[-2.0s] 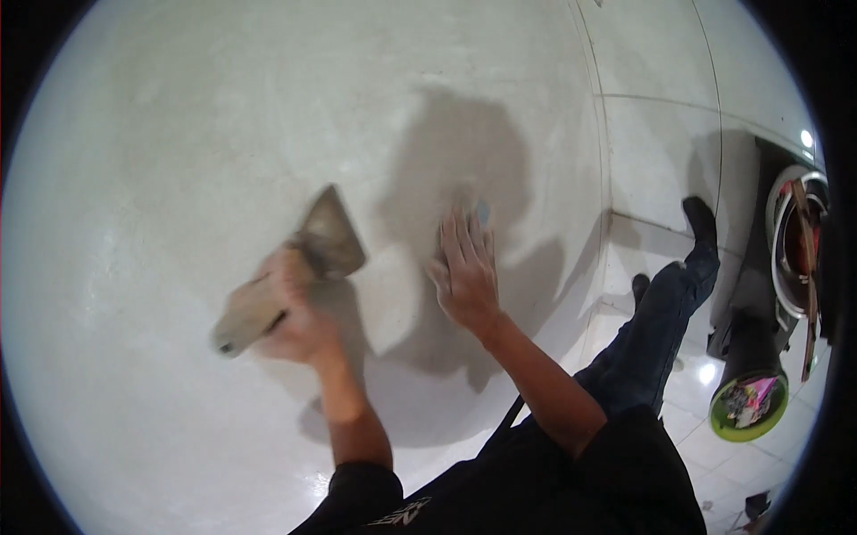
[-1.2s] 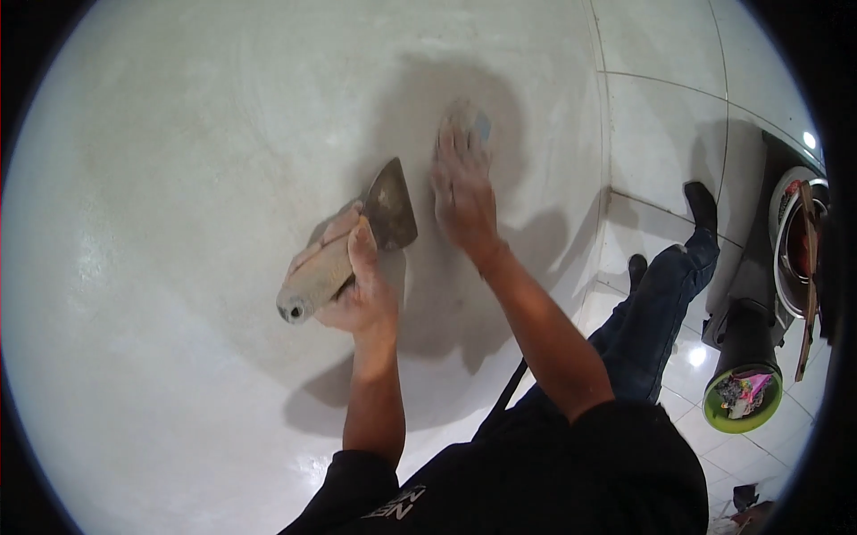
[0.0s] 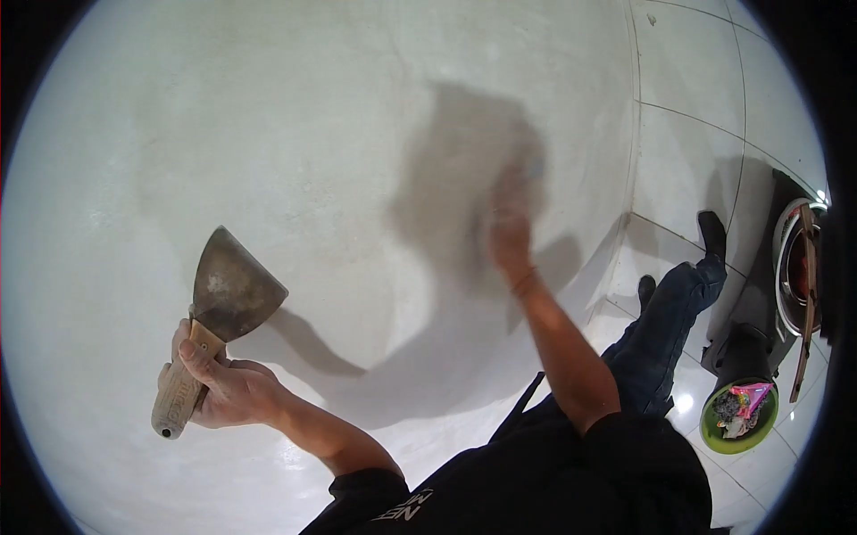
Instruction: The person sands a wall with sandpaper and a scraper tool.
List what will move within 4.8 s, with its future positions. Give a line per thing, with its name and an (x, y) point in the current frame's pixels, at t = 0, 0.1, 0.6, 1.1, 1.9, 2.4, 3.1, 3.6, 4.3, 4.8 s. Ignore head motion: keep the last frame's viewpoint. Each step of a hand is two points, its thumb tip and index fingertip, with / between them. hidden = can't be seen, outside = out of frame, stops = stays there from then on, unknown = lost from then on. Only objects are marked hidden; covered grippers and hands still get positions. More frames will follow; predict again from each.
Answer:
metal scraper with wooden handle: (212, 328) (197, 343) (194, 350) (198, 348) (197, 347) (205, 347) (203, 349) (208, 348) (217, 349) (217, 327)
white and blue sandpaper: (522, 167) (312, 212) (297, 142) (382, 215) (246, 176) (246, 138) (267, 114) (241, 120) (254, 116) (361, 116)
left hand: (174, 349)/(177, 351) (165, 360)/(166, 360) (165, 374)/(164, 369) (163, 368)/(167, 360) (169, 371)/(175, 363) (184, 365)/(193, 377) (186, 374)/(191, 384) (189, 378)/(194, 389) (203, 374)/(199, 387) (217, 332)/(208, 350)
right hand: (470, 216)/(472, 179) (318, 295)/(300, 240) (297, 270)/(282, 197) (344, 287)/(334, 237) (273, 284)/(244, 234) (286, 233)/(258, 195) (282, 208)/(257, 170) (274, 207)/(256, 170) (295, 203)/(260, 180) (402, 158)/(396, 147)

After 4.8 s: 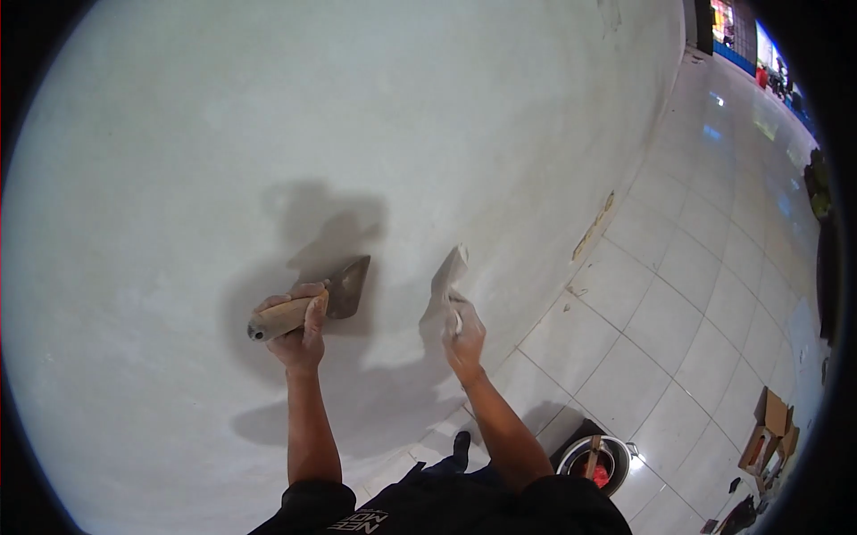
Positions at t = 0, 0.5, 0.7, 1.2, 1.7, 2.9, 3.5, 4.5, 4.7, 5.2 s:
metal scraper with wooden handle: (321, 301) (347, 318) (437, 370) (481, 416) (476, 426) (392, 399) (328, 395) (183, 291) (82, 174) (86, 77)
white and blue sandpaper: (450, 278) (555, 392) (523, 389) (524, 436) (525, 430) (585, 345) (280, 143) outside outside outside
left hand: (314, 302)/(283, 301) (365, 326)/(357, 322) (460, 391)/(457, 376) (501, 437)/(494, 410) (500, 444)/(493, 423) (418, 406)/(410, 392) (334, 409)/(333, 390) (141, 379)/(162, 331) (20, 276)/(26, 215) unknown
right hand: (449, 311)/(449, 304) (571, 401)/(573, 398) (545, 399)/(544, 391) (537, 429)/(519, 417) (527, 444)/(523, 397) (567, 359)/(583, 320) (249, 204)/(255, 118) (187, 72)/outside (210, 76)/outside (209, 52)/outside

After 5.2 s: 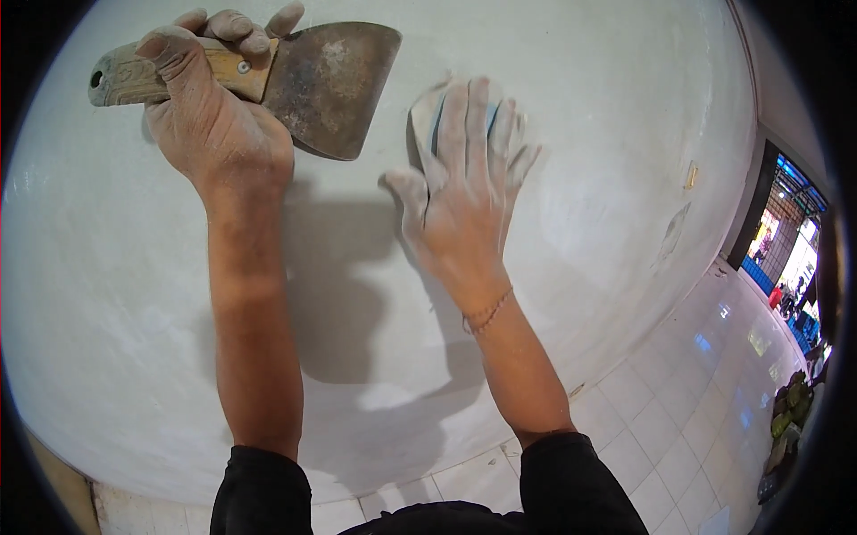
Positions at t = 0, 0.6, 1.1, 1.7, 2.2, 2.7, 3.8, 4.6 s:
metal scraper with wooden handle: (265, 78) (277, 99) (271, 114) (267, 115) (270, 111) (279, 104) (234, 264) (233, 263)
white and blue sandpaper: (459, 131) (468, 101) (449, 103) (464, 89) (475, 87) (499, 44) (405, 184) (417, 197)
left hand: (164, 48)/(197, 22) (147, 90)/(201, 44) (142, 126)/(207, 75) (145, 125)/(210, 74) (154, 118)/(210, 62) (160, 110)/(220, 62) (139, 316)/(164, 247) (156, 328)/(171, 246)
right hand: (381, 162)/(460, 82) (381, 164)/(448, 79) (403, 142)/(435, 77) (424, 119)/(442, 61) (430, 96)/(463, 41) (448, 71)/(491, 19) (372, 232)/(382, 161) (373, 226)/(399, 160)

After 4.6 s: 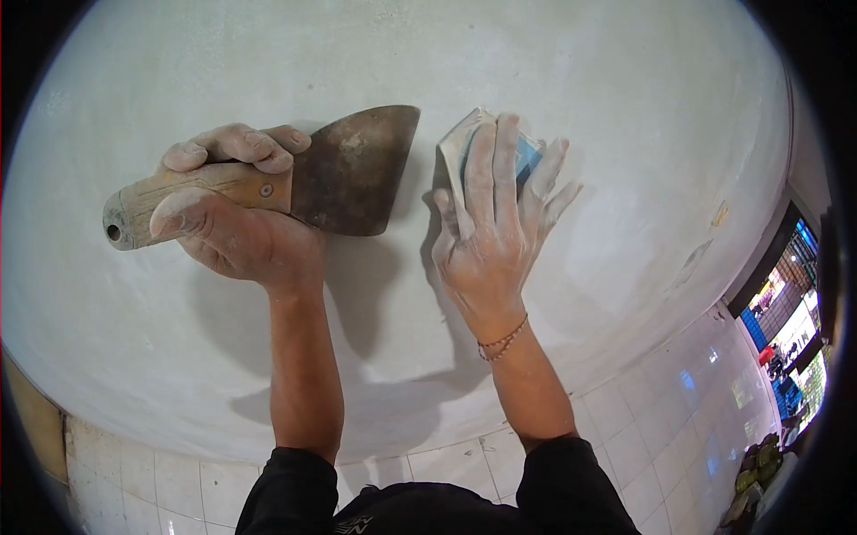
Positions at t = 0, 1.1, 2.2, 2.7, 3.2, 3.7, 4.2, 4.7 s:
metal scraper with wooden handle: (281, 185) (284, 190) (194, 284) (169, 288) (143, 301) (116, 249) (121, 259) (124, 266)
white and blue sandpaper: (487, 163) (474, 128) (399, 261) (362, 249) (442, 115) (437, 9) (287, 103) (251, 141)
left hand: (164, 250)/(204, 152) (160, 270)/(201, 162) (113, 366)/(123, 286) (98, 354)/(107, 285) (77, 357)/(94, 294) (56, 313)/(68, 253) (62, 320)/(78, 246) (68, 335)/(77, 253)
right hand: (432, 184)/(478, 120) (438, 160)/(464, 98) (360, 276)/(380, 213) (306, 282)/(322, 202) (361, 189)/(415, 94) (349, 74)/outside (255, 179)/(276, 83) (231, 206)/(232, 121)

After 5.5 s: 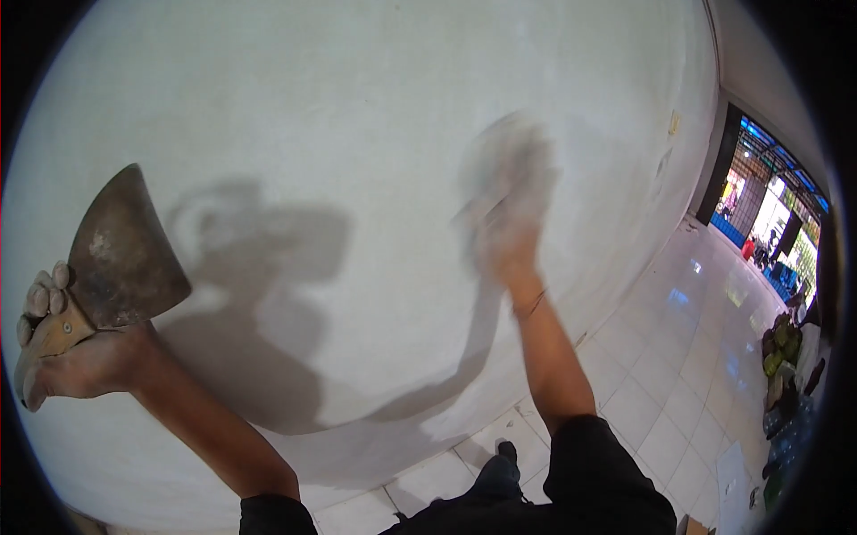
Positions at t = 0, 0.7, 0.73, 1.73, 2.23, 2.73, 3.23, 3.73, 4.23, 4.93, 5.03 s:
metal scraper with wooden handle: (87, 304) (108, 289) (123, 283) (198, 266) (154, 336) (111, 420) (119, 456) (117, 413) (129, 421) (145, 431) (150, 440)
white and blue sandpaper: (509, 163) (548, 123) (552, 124) (393, 119) (388, 110) (212, 246) (167, 348) (219, 62) (221, 216) (283, 311) (324, 341)
right hand: (466, 215)/(496, 161) (429, 208)/(474, 129) (446, 190)/(494, 123) (338, 205)/(385, 108) (301, 212)/(341, 109) (242, 331)/(190, 270) (190, 340)/(128, 292) (202, 232)/(166, 131) (202, 284)/(190, 179) (281, 354)/(263, 302) (326, 377)/(311, 337)

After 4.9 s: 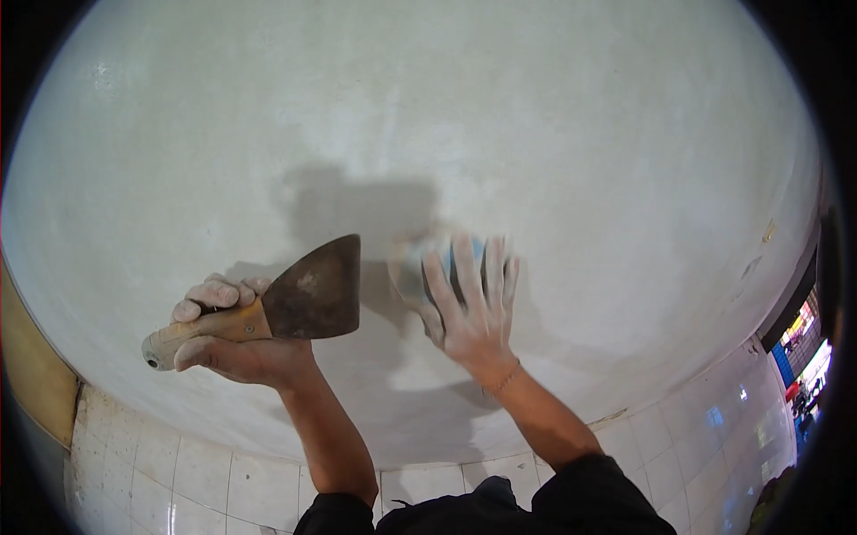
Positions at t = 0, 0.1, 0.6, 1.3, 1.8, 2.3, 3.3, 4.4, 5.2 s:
metal scraper with wooden handle: (265, 314) (263, 325) (320, 306) (463, 341) (650, 233) (628, 227) (644, 219) (631, 226) (622, 228)
white and blue sandpaper: (439, 267) (453, 309) (519, 318) (630, 244) (709, 249) (658, 237) (669, 221) (674, 243) (690, 223)
left hand: (174, 378)/(189, 310) (172, 381)/(190, 313) (227, 327)/(256, 272) (327, 453)/(355, 298) (664, 286)/(621, 187) (646, 289)/(610, 183) (652, 282)/(626, 178) (639, 289)/(621, 184) (628, 303)/(622, 184)
right hand: (416, 303)/(428, 252) (437, 341)/(447, 300) (482, 340)/(522, 309) (547, 257)/(624, 198) (658, 232)/(703, 221) (645, 247)/(681, 212) (630, 240)/(660, 197) (655, 249)/(675, 221) (662, 242)/(686, 212)

